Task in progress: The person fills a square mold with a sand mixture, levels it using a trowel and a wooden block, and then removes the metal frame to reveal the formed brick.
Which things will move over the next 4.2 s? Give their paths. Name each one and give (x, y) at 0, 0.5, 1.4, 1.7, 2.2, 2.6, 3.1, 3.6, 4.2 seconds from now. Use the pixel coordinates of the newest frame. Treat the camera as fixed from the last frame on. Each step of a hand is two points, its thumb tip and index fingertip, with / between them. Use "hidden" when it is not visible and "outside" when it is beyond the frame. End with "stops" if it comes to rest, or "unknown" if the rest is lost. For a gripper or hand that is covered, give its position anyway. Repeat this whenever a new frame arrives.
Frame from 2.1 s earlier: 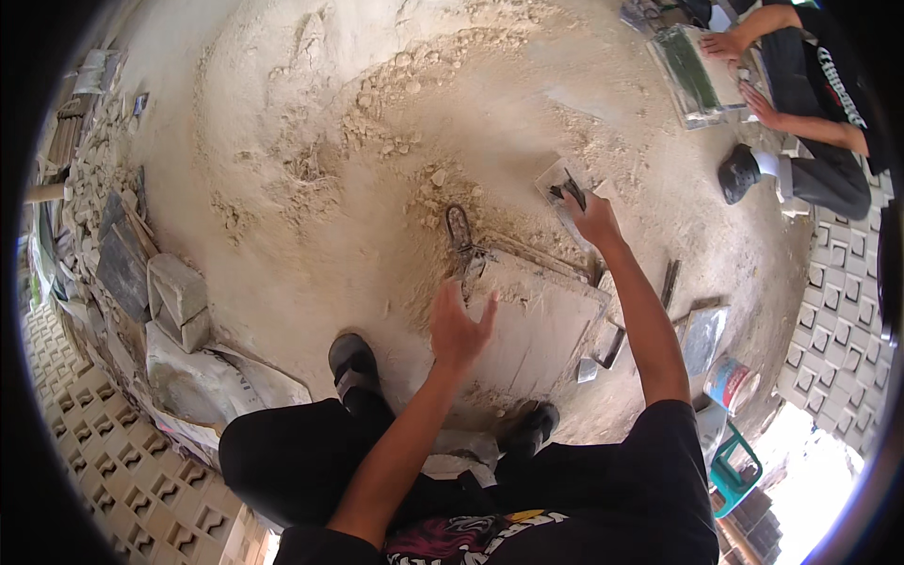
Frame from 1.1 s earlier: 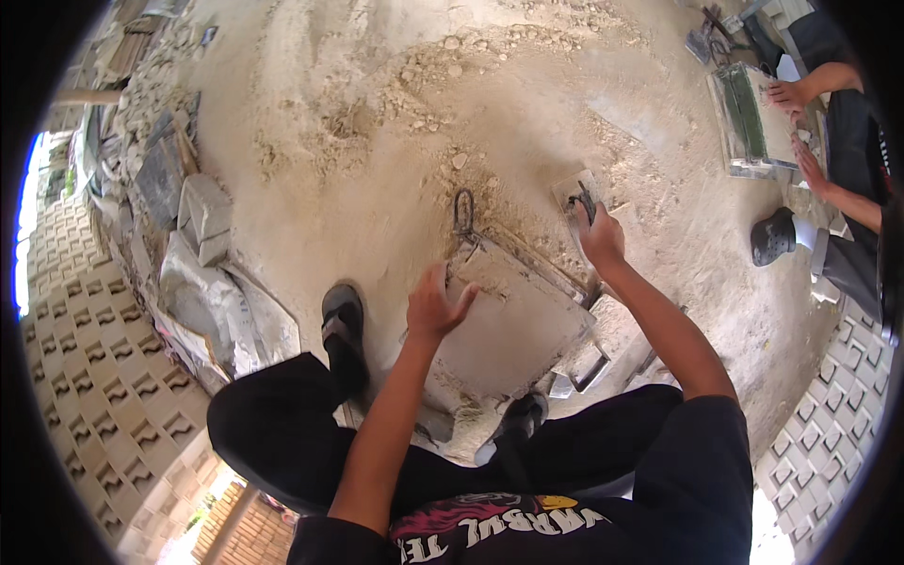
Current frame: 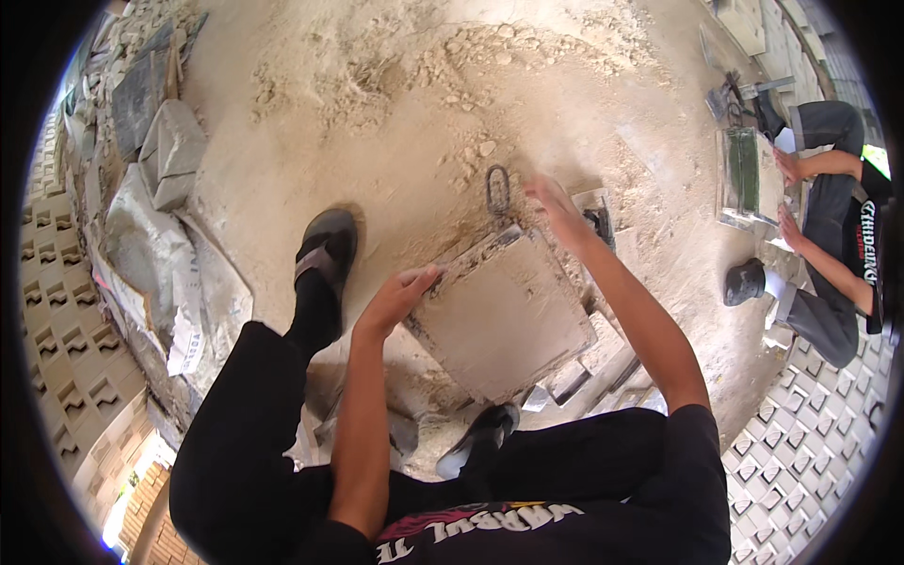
left hand: (438, 267)/(445, 274) (575, 265)/(509, 227) (541, 259)/(493, 223) (516, 253)/(500, 234) (495, 212)/(492, 209) (509, 207)/(506, 211) (509, 207)/(502, 211) (510, 201)/(510, 207) (484, 166)/(488, 180)
right hand: (539, 184)/(524, 185) (496, 165)/(493, 183) (548, 166)/(519, 172) (539, 260)/(524, 245) (539, 258)/(525, 251) (539, 256)/(525, 239) (539, 271)/(529, 250) (622, 302)/(596, 285) (594, 339)/(569, 305)

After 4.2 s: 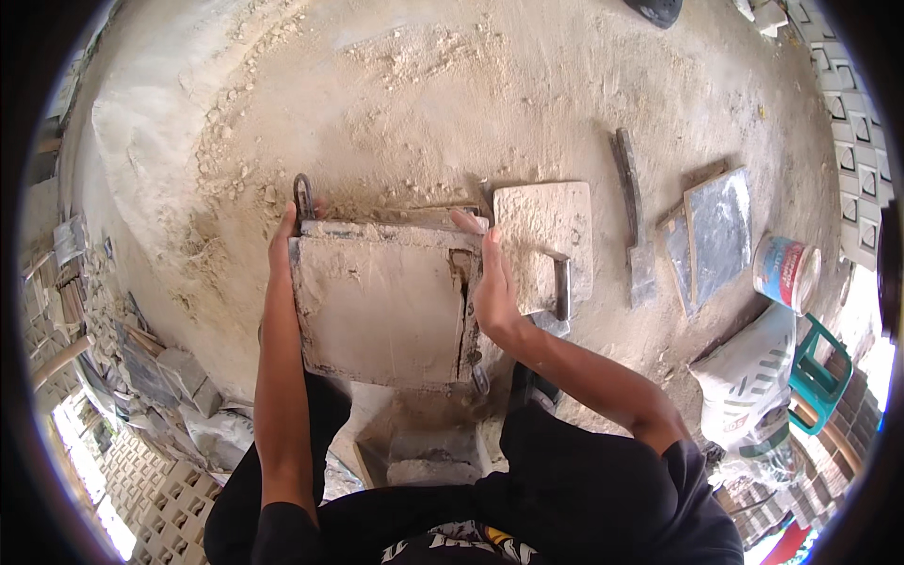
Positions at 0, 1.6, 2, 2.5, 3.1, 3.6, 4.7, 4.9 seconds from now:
left hand: (287, 206)/(313, 203) (278, 238)/(294, 235) (287, 235)/(303, 235) (289, 236)/(305, 238) (288, 235)/(305, 236) (280, 244)/(275, 241) (471, 234)/(461, 197) (467, 226)/(452, 195)
right hand: (495, 232)/(454, 221) (487, 232)/(477, 225) (490, 244)/(477, 238) (482, 256)/(475, 245) (465, 250)/(472, 237) (465, 248)/(481, 212) (479, 359)/(490, 324) (472, 359)/(486, 333)

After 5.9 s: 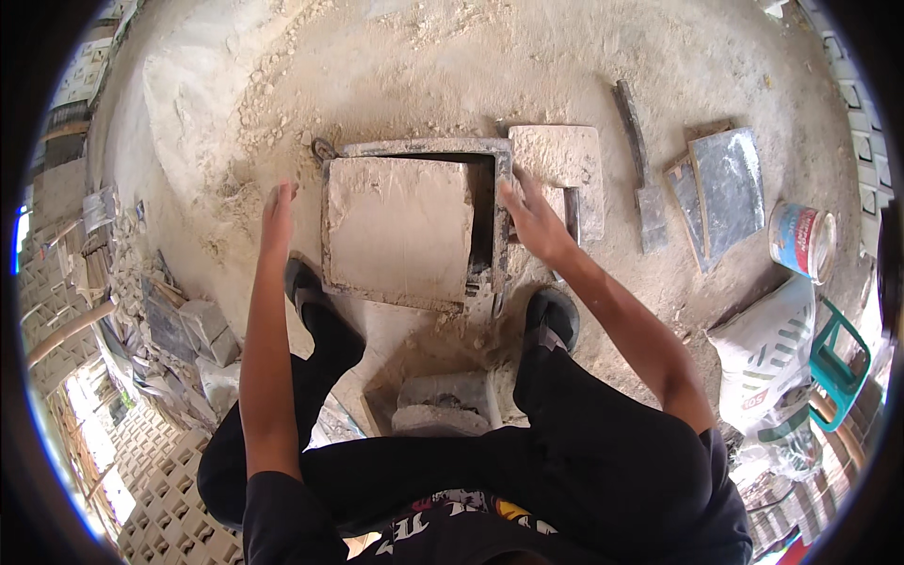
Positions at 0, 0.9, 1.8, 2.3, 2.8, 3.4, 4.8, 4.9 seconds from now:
square metal mold frame with loop clamps: (414, 226) (421, 209) (411, 227) (411, 228) (412, 227) (412, 226) (408, 217) (409, 216)
left hand: (285, 181)/(293, 181) (413, 127)/(402, 122) (399, 159)/(389, 151) (402, 155)/(394, 147) (491, 196)/(492, 142) (492, 226)/(510, 161) (439, 305)/(477, 270) (440, 304)/(478, 270)
right hand: (500, 189)/(513, 168) (490, 218)/(518, 177) (482, 252)/(500, 219) (485, 254)/(500, 230) (488, 268)/(484, 257) (466, 312)/(488, 302) (462, 315)/(478, 307) (459, 315)/(477, 309)

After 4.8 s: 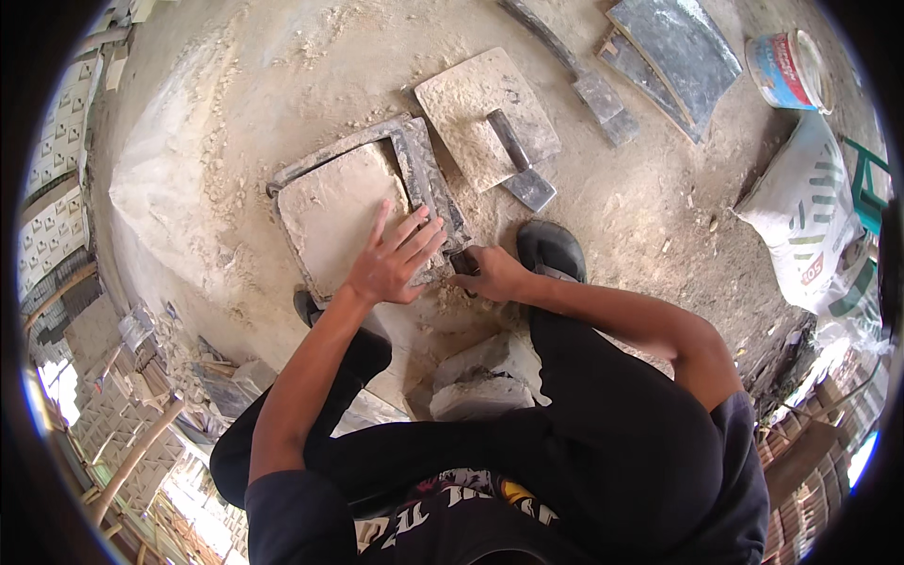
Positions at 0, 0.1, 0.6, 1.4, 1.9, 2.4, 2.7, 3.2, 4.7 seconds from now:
left hand: (425, 281)/(443, 234) (426, 280)/(443, 233) (427, 281)/(445, 234) (313, 238)/(295, 193) (297, 210)/(328, 209) (307, 209)/(332, 200) (304, 215)/(324, 202) (301, 212)/(326, 201) (298, 172)/(313, 183)
right hand: (454, 283)/(472, 270) (451, 284)/(471, 271) (444, 282)/(466, 273) (448, 196)/(476, 182) (319, 161)/(342, 157) (314, 168)/(345, 159) (306, 174)/(334, 151) (267, 180)/(305, 170) (306, 176)/(329, 167)

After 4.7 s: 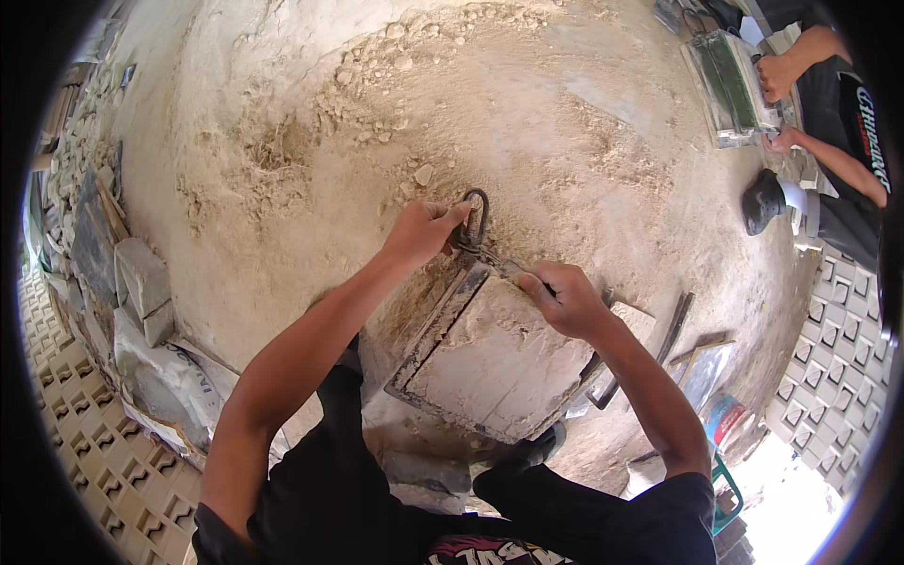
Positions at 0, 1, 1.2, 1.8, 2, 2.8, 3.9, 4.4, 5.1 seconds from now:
left hand: (472, 215)/(463, 236) (472, 217)/(470, 216) (479, 211)/(479, 211) (499, 216)/(499, 210) (500, 214)/(492, 197) (470, 246)/(468, 239) (474, 246)/(472, 237) (471, 246)/(463, 235) (462, 241)/(454, 235)
right hand: (521, 280)/(533, 288) (521, 279)/(535, 290) (521, 278)/(536, 291) (523, 240)/(538, 261) (515, 207)/(514, 221) (503, 200)/(500, 215) (499, 200)/(500, 212) (497, 201)/(498, 210) (478, 249)/(484, 202)

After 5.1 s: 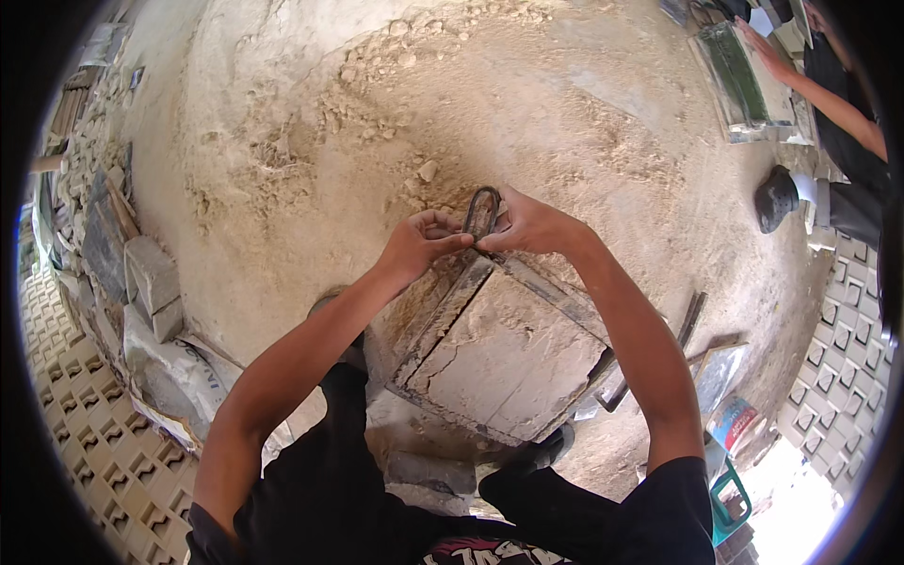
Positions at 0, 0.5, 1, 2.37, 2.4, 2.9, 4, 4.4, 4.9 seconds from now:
left hand: (468, 238)/(460, 231) (470, 242)/(466, 241) (472, 239)/(466, 250) (470, 243)/(462, 226) (471, 243)/(463, 227) (468, 243)/(466, 242) (466, 246)/(469, 236) stops
right hand: (484, 246)/(491, 199) (482, 241)/(489, 193) (483, 248)/(478, 182) (482, 241)/(474, 200) (482, 241)/(474, 201) (487, 236)/(485, 198) (498, 194)/(495, 203) (497, 193)/(494, 204) (494, 212)/(499, 206)

